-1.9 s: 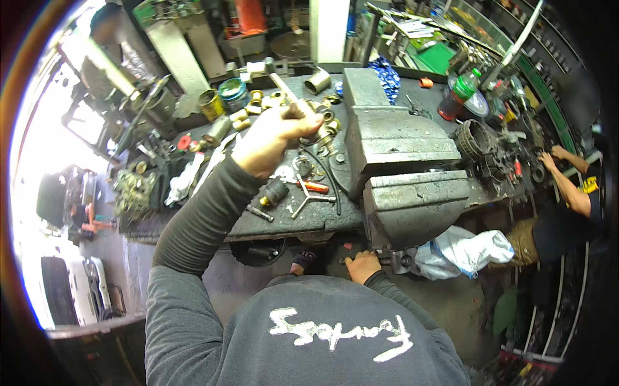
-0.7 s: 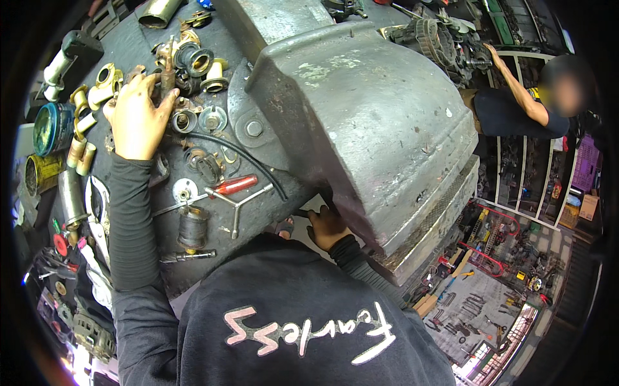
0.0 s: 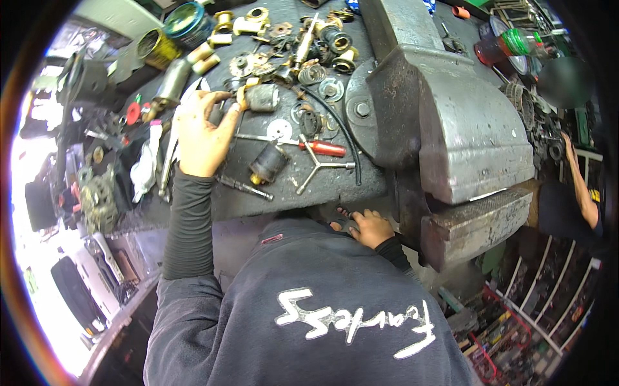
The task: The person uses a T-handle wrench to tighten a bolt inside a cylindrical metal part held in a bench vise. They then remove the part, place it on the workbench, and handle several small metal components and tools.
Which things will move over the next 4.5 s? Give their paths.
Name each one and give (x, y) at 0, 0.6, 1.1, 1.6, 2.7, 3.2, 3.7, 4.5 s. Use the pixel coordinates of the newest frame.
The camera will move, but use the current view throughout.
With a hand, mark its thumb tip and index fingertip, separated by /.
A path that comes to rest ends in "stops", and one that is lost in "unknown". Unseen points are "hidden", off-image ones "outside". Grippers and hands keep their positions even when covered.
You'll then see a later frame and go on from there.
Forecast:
black cylindrical solenoid coil with brass tip: (268, 163) (268, 163) (268, 163) (268, 163) (278, 159) (264, 175) (258, 172) (257, 149)
left hand: (238, 108)/(228, 97) (254, 196)/(234, 184) (263, 177)/(244, 157) (277, 174)/(252, 145) (272, 167)/(262, 141) (235, 171)/(254, 160) (229, 161)/(254, 159) (244, 151)/(244, 150)
right hand: (350, 229)/(353, 214) (385, 240)/(386, 233) (379, 234)/(380, 228) (368, 234)/(371, 228) (371, 233)/(374, 227) (366, 232)/(371, 224) (361, 232)/(365, 224) (328, 202)/(327, 189)

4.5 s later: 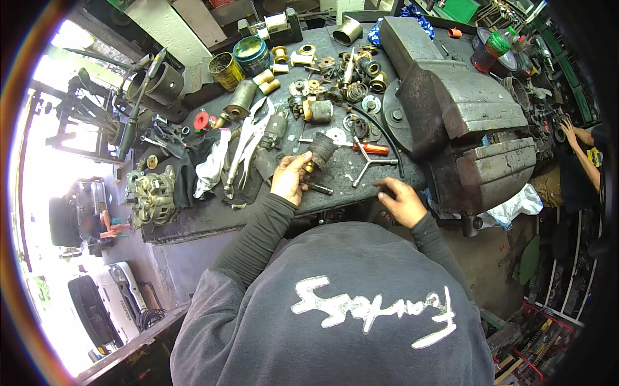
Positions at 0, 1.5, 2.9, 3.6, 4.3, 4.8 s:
black cylindrical solenoid coil with brass tip: (320, 151) (311, 159) stops
red-handled screwdriver: (364, 148) (402, 156) (369, 175) (384, 172) (395, 162) (377, 117)
left hand: (308, 153)/(305, 157) (309, 171)/(292, 168) (301, 165)/(290, 163) (299, 164)/(290, 162) (296, 185)/(289, 174) (281, 213)/(277, 206)
right hand: (380, 196)/(378, 186) (412, 154)/(420, 145) (382, 176)/(384, 165) (410, 173)/(406, 161) (425, 166)/(425, 155) (401, 117)/(401, 109)

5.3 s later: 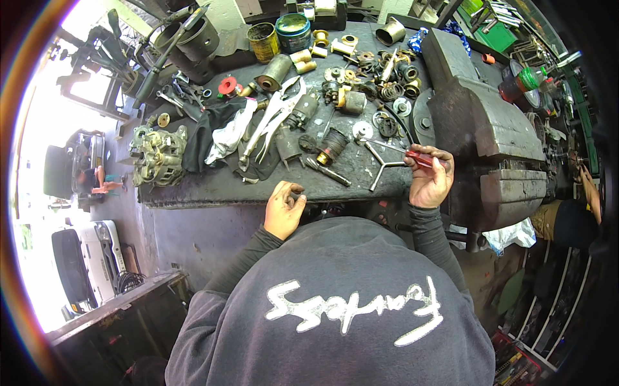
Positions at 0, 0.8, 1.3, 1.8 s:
red-handled screwdriver: (411, 154) (421, 168) (404, 175) (416, 175)
right hand: (435, 158)/(436, 153) (446, 163)/(438, 161) (433, 179)/(430, 172) (448, 176)/(437, 172)

